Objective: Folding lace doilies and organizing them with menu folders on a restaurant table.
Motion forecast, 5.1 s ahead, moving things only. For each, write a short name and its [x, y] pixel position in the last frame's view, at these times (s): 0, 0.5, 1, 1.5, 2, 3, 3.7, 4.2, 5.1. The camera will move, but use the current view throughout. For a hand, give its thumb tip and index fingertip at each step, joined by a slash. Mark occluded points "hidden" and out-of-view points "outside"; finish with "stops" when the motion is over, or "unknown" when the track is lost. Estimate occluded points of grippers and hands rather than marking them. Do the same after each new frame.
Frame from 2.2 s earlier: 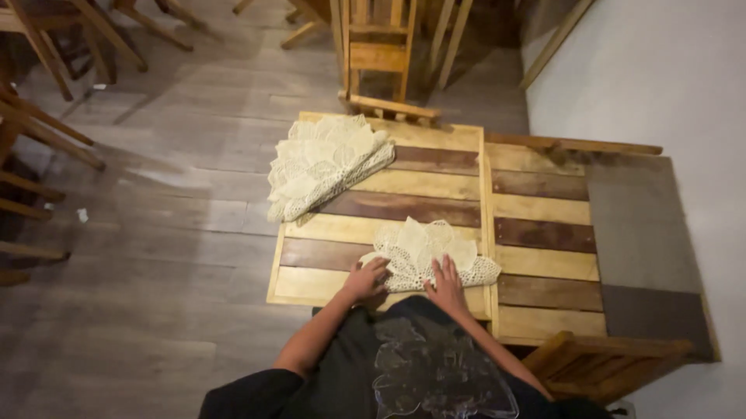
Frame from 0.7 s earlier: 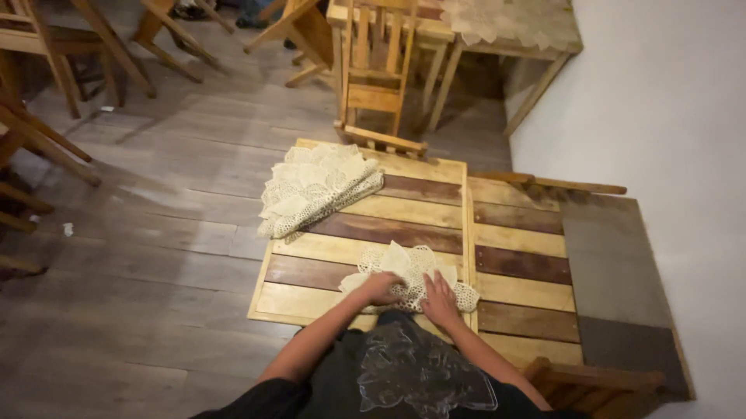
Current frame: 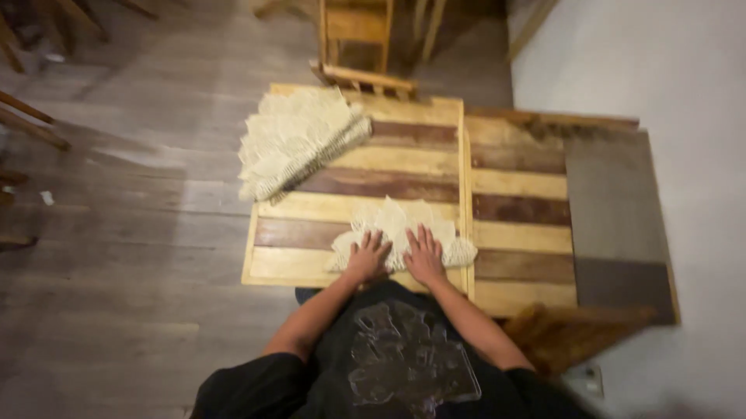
cream lace doily: [400, 235] [396, 237] [396, 236] [395, 241] [390, 244] [390, 260] [394, 263] [392, 235] [309, 226]
left hand: [390, 271]/[390, 240] [381, 276]/[386, 243] [381, 273]/[382, 246] [380, 283]/[383, 255] [371, 276]/[381, 253] [379, 281]/[378, 277] [364, 272]/[366, 271] [347, 257]/[347, 250] [267, 240]/[272, 232]
right hand: [403, 255]/[409, 229] [399, 257]/[406, 232] [397, 254]/[403, 228] [397, 267]/[404, 239] [400, 278]/[404, 243] [410, 288]/[410, 265] [426, 263]/[417, 255] [437, 227]/[423, 220] [348, 237]/[335, 227]

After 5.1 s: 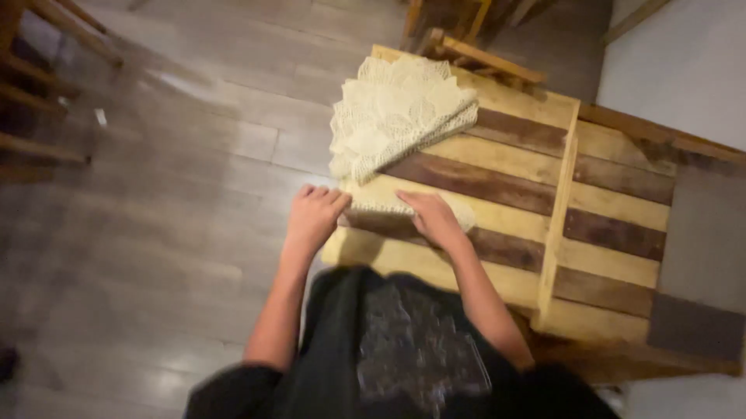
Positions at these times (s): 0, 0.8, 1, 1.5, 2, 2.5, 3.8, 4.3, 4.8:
cream lace doily: [387, 206] [373, 121] [404, 120] [385, 183] stops
left hand: [339, 212]/[345, 204] [310, 171]/[313, 163] [368, 181]/[377, 166] [403, 253]/[411, 231] [408, 269]/[410, 248] [427, 280]/[406, 248] [419, 263]/[418, 259] [449, 267]/[448, 251] [458, 299]/[461, 274]
right hand: [414, 220]/[402, 208] [439, 138]/[429, 127] [453, 151]/[449, 122] [426, 252]/[435, 220] [434, 287]/[428, 255] [446, 314]/[440, 280] [452, 309]/[452, 272] [447, 270]/[446, 255] [456, 295]/[461, 297]

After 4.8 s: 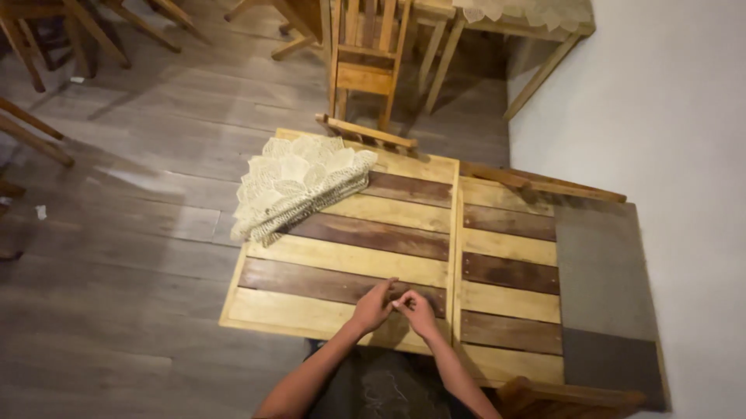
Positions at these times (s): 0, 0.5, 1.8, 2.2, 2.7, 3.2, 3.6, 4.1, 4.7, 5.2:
dark gray placemat: [611, 355] [611, 355] [611, 355] [611, 355] [611, 355] [611, 355] [611, 355] [611, 355] [567, 304] [369, 223]
beige woven placemat: [603, 268] [603, 268] [603, 268] [603, 268] [603, 268] [603, 268] [603, 268] [603, 268] [603, 268] [468, 219]
left hand: [393, 304]/[393, 278] [401, 321]/[396, 289] [353, 314]/[354, 278] [360, 325]/[361, 305] [385, 319]/[387, 300] [410, 265]/[411, 258] [424, 278]/[428, 271] [454, 280]/[457, 272] [446, 283]/[451, 274] [371, 260]/[368, 244]
right hand: [393, 303]/[399, 304] [399, 322]/[406, 324] [351, 313]/[358, 317] [359, 316]/[362, 320] [389, 317]/[388, 324] [435, 302]/[434, 307] [500, 351]/[481, 335] [485, 290]/[485, 279] [483, 277]/[525, 281] [377, 274]/[375, 261]

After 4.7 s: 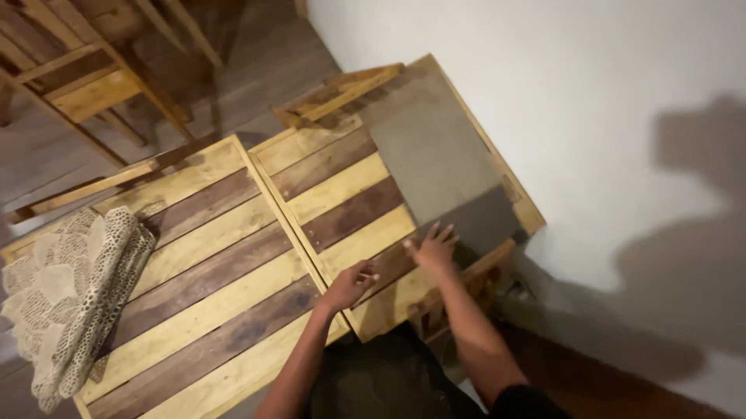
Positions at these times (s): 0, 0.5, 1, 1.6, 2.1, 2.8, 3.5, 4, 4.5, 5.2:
dark gray placemat: [471, 226] [261, 291] [246, 311] [227, 337] [212, 333] [251, 267] [246, 235] [238, 230] [245, 210] [275, 220]
beige woven placemat: [429, 147] [343, 229] [284, 124] stops
left hand: [376, 277]/[376, 265] [301, 306]/[288, 294] [266, 366]/[235, 345] [203, 391]/[151, 416] [214, 382]/[178, 395] [292, 283]/[283, 277] [280, 257]/[270, 249] [278, 258]/[275, 249] [265, 245]/[241, 234] [295, 255]/[269, 238]
right hand: [404, 244]/[436, 223] [316, 313]/[307, 303] [330, 319]/[320, 288] [316, 287]/[316, 256] [306, 292]/[299, 260] [310, 281]/[299, 252] [322, 260]/[306, 233] [312, 262]/[302, 234] [289, 246]/[290, 211] [300, 270]/[303, 237]

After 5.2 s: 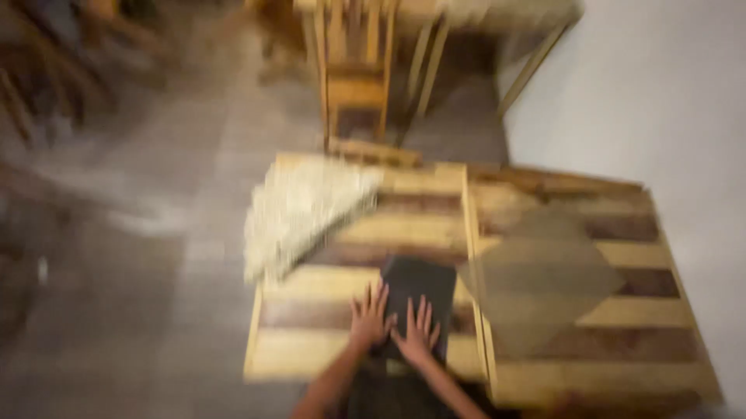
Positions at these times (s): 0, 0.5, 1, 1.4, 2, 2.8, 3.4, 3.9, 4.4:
dark gray placemat: [414, 305] [438, 328] [411, 335] [374, 345] [371, 360] [368, 384] [345, 400] [326, 393] [314, 350]
left hand: [396, 317]/[384, 286] [404, 348]/[404, 316] [381, 362]/[370, 336] [361, 385]/[331, 345] [336, 374]/[334, 338] [334, 374]/[343, 347] [303, 396]/[304, 376] [285, 384]/[287, 362] [288, 349]/[287, 344]
right hand: [391, 328]/[411, 299] [394, 349]/[394, 315] [396, 355]/[389, 317] [358, 374]/[358, 334] [350, 380]/[361, 336] [387, 354]/[374, 334] [359, 363]/[355, 344] [352, 367]/[352, 353] [344, 333]/[336, 321]

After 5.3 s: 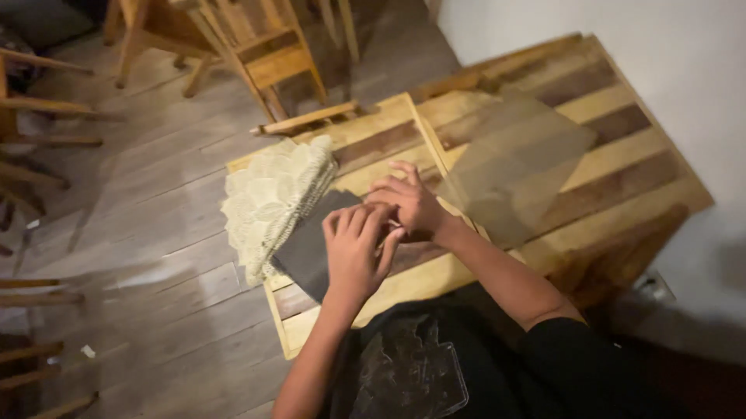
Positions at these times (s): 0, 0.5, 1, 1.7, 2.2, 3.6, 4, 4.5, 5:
beige woven placemat: [515, 166] [509, 175] [473, 268] [478, 279] [483, 261] [433, 260] [427, 275] [429, 268] [438, 267]
left hand: [401, 232]/[389, 208] [453, 244]/[456, 229] [419, 276]/[410, 267] [405, 306]/[391, 304] [434, 287]/[425, 275] [465, 315]/[452, 286] [468, 338]/[449, 293] [415, 285]/[401, 262] [430, 298]/[407, 274]
right hand: [375, 219]/[375, 208] [441, 241]/[443, 230] [433, 304]/[427, 292] [457, 302]/[452, 290] [473, 277]/[469, 257] [460, 279]/[455, 276] [466, 275]/[461, 270] [464, 273]/[463, 257] [422, 266]/[424, 240]

